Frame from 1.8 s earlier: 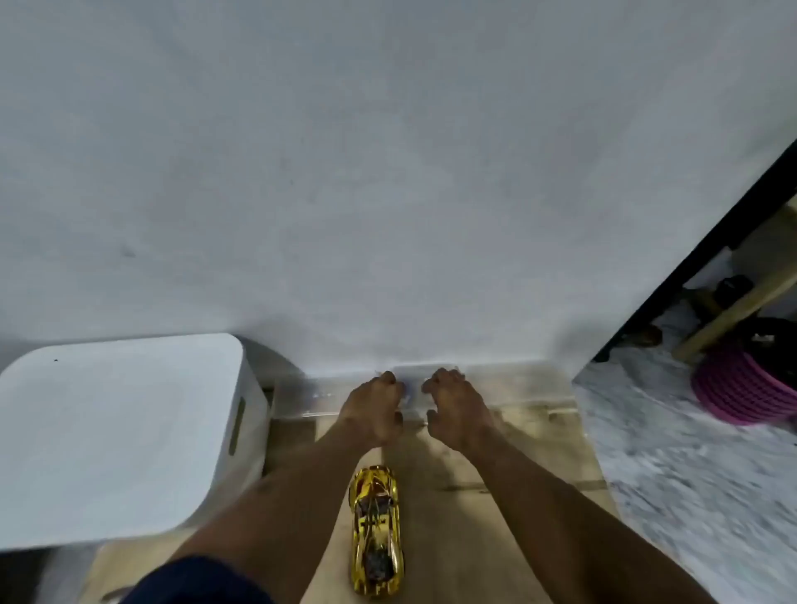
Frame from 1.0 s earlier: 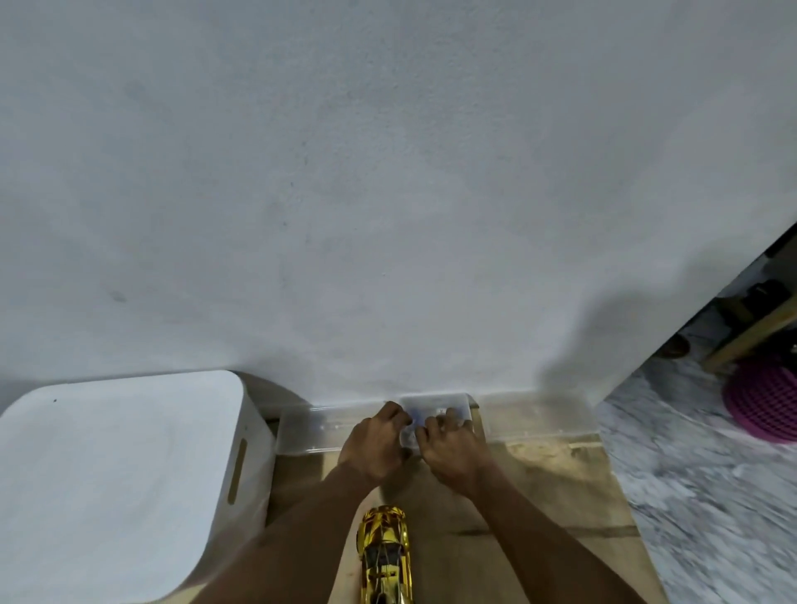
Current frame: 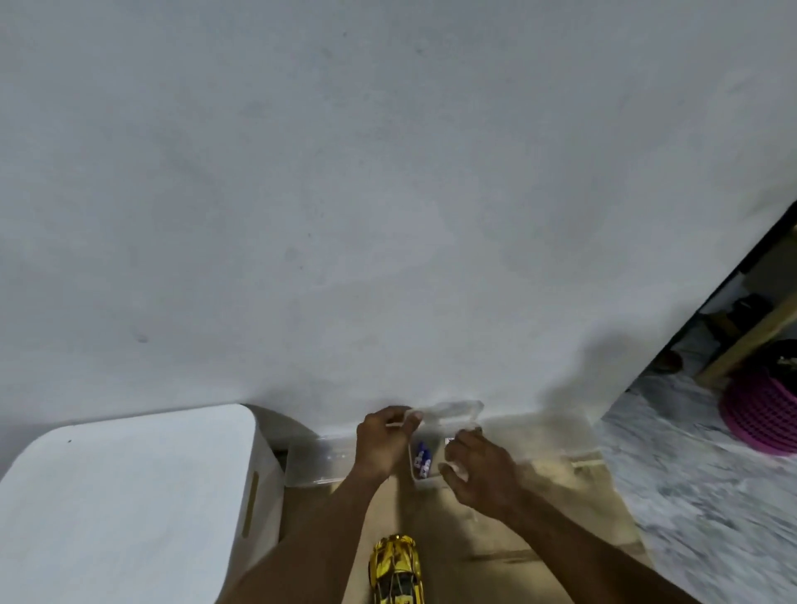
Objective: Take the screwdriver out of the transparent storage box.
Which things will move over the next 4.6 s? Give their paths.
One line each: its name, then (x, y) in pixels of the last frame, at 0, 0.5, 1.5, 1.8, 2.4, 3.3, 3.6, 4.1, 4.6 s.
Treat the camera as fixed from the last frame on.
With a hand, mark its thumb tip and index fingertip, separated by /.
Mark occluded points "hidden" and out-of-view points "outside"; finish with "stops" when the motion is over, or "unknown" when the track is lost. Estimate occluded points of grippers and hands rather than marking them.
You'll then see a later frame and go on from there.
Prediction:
bunch of blue and white batteries: (422, 461) (422, 461) hidden hidden (416, 460) (450, 455) (448, 454) hidden hidden
left hand: (416, 413)/(414, 413) (417, 413)/(416, 414) (413, 415)/(411, 416) (410, 413)/(408, 415) (407, 416)/(406, 415) (410, 472)/(407, 453) (408, 473)/(406, 453) (380, 480)/(374, 447) (365, 489)/(361, 451)
right hand: (446, 467)/(449, 463) (421, 458)/(431, 440) (411, 451)/(411, 465) (407, 451)/(408, 463) (404, 460)/(401, 442) (436, 486)/(451, 460) (435, 480)/(450, 455) (444, 553)/(460, 547) (441, 550)/(456, 543)

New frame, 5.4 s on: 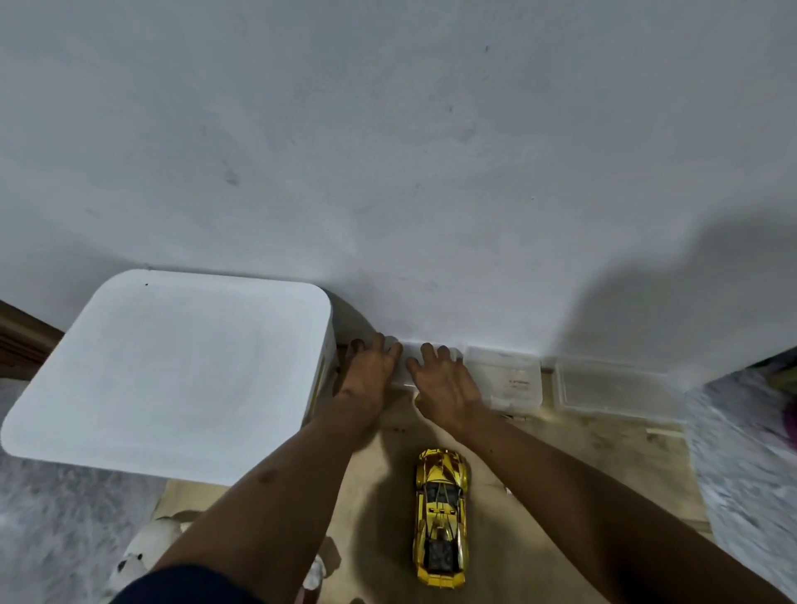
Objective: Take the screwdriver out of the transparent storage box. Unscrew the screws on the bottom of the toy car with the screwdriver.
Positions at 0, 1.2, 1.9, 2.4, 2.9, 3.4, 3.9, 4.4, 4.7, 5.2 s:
gold toy car: (441, 517) (441, 517) (441, 517) (447, 509) (403, 554) (391, 568) (368, 584) (356, 595) (360, 586) (362, 543)
clear-handled screwdriver: hidden (390, 366) (485, 456) (519, 535) (495, 532) (468, 470) (445, 587) (415, 596) outside (380, 576)
left hand: (377, 385)/(392, 339) (377, 329)/(379, 311) (406, 427)/(408, 400) (478, 549)/(445, 468) (413, 539)/(412, 501) (347, 549)/(405, 531) (375, 602)/(378, 536) (364, 585)/(362, 574) (365, 576)/(361, 556) (364, 519)/(356, 519)
right hand: (425, 395)/(418, 368) (406, 368)/(396, 361) (482, 468)/(476, 447) (517, 555)/(522, 540) (471, 527)/(467, 496) (464, 482)/(464, 430) (452, 575)/(486, 525) (418, 583)/(431, 553) (404, 586)/outside (379, 558)/(385, 520)

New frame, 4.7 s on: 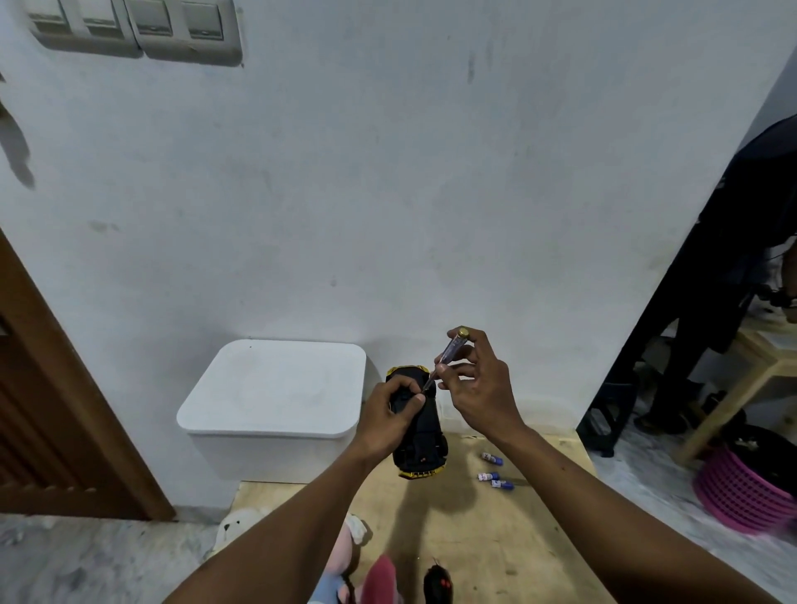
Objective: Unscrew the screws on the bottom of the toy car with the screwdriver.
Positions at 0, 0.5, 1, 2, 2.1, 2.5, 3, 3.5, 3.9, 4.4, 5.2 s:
gold toy car: (417, 423) (414, 418) (411, 403) (407, 408) (406, 408) (405, 408) (407, 411) (408, 417) (403, 418) stops
clear-handled screwdriver: (443, 360) (437, 357) (436, 348) (430, 353) (430, 354) (431, 357) (425, 359) (421, 358) (416, 363) stops
left hand: (424, 396)/(420, 396) (417, 392)/(415, 392) (413, 382)/(412, 377) (410, 385)/(408, 382) (410, 386)/(407, 382) (413, 391)/(407, 383) (414, 388)/(408, 385) (416, 396)/(412, 390) (408, 397)/(405, 393) stops
right hand: (442, 366)/(448, 337) (434, 360)/(440, 328) (436, 351)/(447, 303) (429, 357)/(439, 309) (429, 358)/(438, 312) (429, 361)/(439, 311) (423, 364)/(433, 321) (421, 352)/(420, 323) (417, 359)/(419, 333) (414, 362)/(409, 331) (422, 364)/(427, 320)

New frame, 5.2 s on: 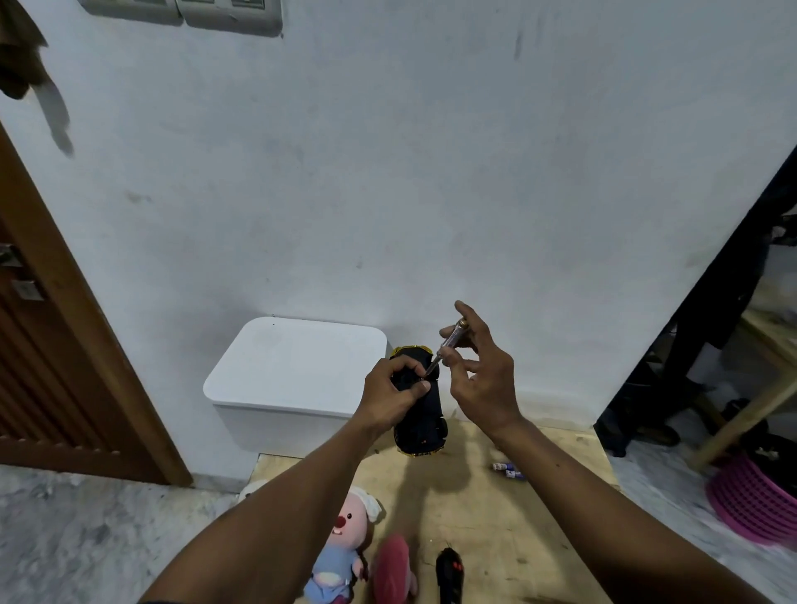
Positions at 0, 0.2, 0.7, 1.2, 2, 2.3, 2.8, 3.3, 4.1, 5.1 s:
clear-handled screwdriver: (445, 349) (444, 355) (442, 351) (439, 351) (430, 352) (431, 352) (428, 355) (432, 348) (432, 354) (435, 348)
right hand: (450, 349)/(458, 305) (439, 352)/(449, 322) (446, 348)/(452, 306) (437, 344)/(437, 309) (434, 350)/(432, 315) (429, 349)/(431, 314) (435, 348)/(432, 316) (440, 344)/(434, 308) (429, 348)/(432, 316) (439, 342)/(442, 300)

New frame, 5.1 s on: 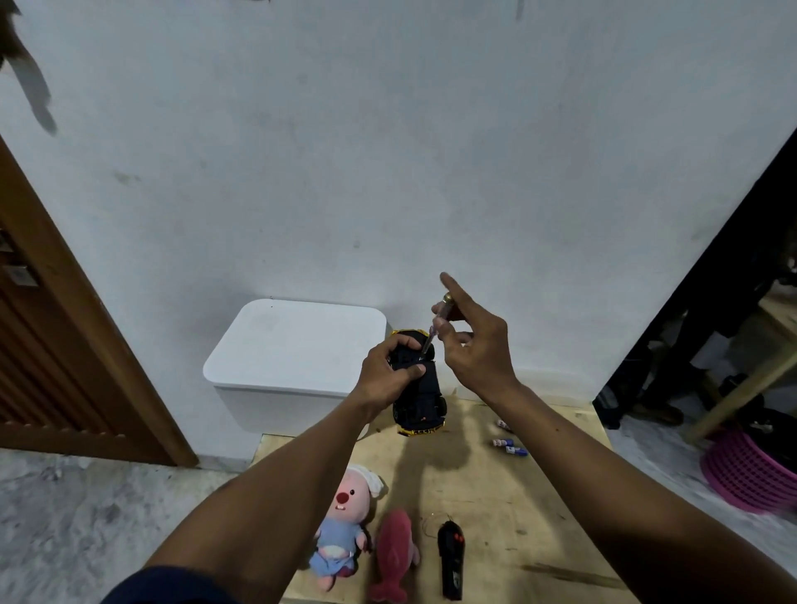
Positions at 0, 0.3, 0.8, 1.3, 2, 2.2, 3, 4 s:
gold toy car: (417, 382) (415, 381) (414, 378) (411, 379) (403, 377) (397, 377) (421, 379) (419, 370)
clear-handled screwdriver: (436, 325) (435, 325) (431, 325) (429, 322) (439, 313) (446, 319) (474, 320) (446, 312)
left hand: (423, 370)/(420, 351) (422, 369)/(419, 349) (422, 365)/(419, 346) (418, 366)/(415, 347) (408, 360)/(412, 351) (406, 356)/(411, 352) (429, 357)/(430, 355) (423, 352)/(427, 346)
right hand: (440, 320)/(442, 276) (436, 317)/(439, 277) (427, 317)/(428, 285) (435, 318)/(432, 278) (443, 309)/(449, 271) (449, 313)/(455, 278) (477, 310)/(486, 282) (449, 307)/(457, 275)

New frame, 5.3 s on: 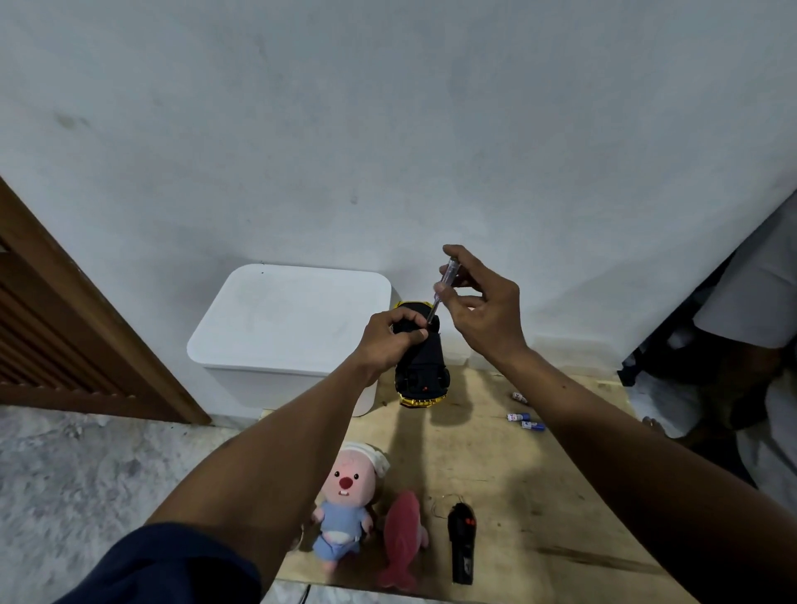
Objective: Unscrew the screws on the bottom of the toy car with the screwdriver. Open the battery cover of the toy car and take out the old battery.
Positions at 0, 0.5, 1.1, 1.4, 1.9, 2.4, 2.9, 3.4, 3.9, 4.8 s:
gold toy car: (421, 355) (426, 356) (424, 355) (421, 355) (420, 357) (422, 362) (420, 358) (419, 371) (430, 407) (430, 404)
clear-handled screwdriver: (442, 289) (441, 287) (437, 286) (434, 284) (430, 292) (437, 291) (449, 285) (493, 333) (510, 473) (507, 472)
left hand: (425, 333)/(426, 327) (433, 333)/(433, 328) (430, 335)/(429, 329) (426, 332)/(425, 327) (427, 334)/(426, 329) (430, 339)/(428, 333) (428, 335)/(426, 330) (428, 349)/(426, 342) (440, 385)/(436, 375) (405, 341)/(432, 359)
right hand: (445, 281)/(448, 248) (448, 276)/(443, 240) (440, 278)/(435, 240) (440, 277)/(436, 238) (424, 282)/(428, 248) (443, 276)/(435, 243) (456, 277)/(457, 238) (501, 312)/(509, 285) (501, 457)/(499, 440) (442, 388)/(437, 383)

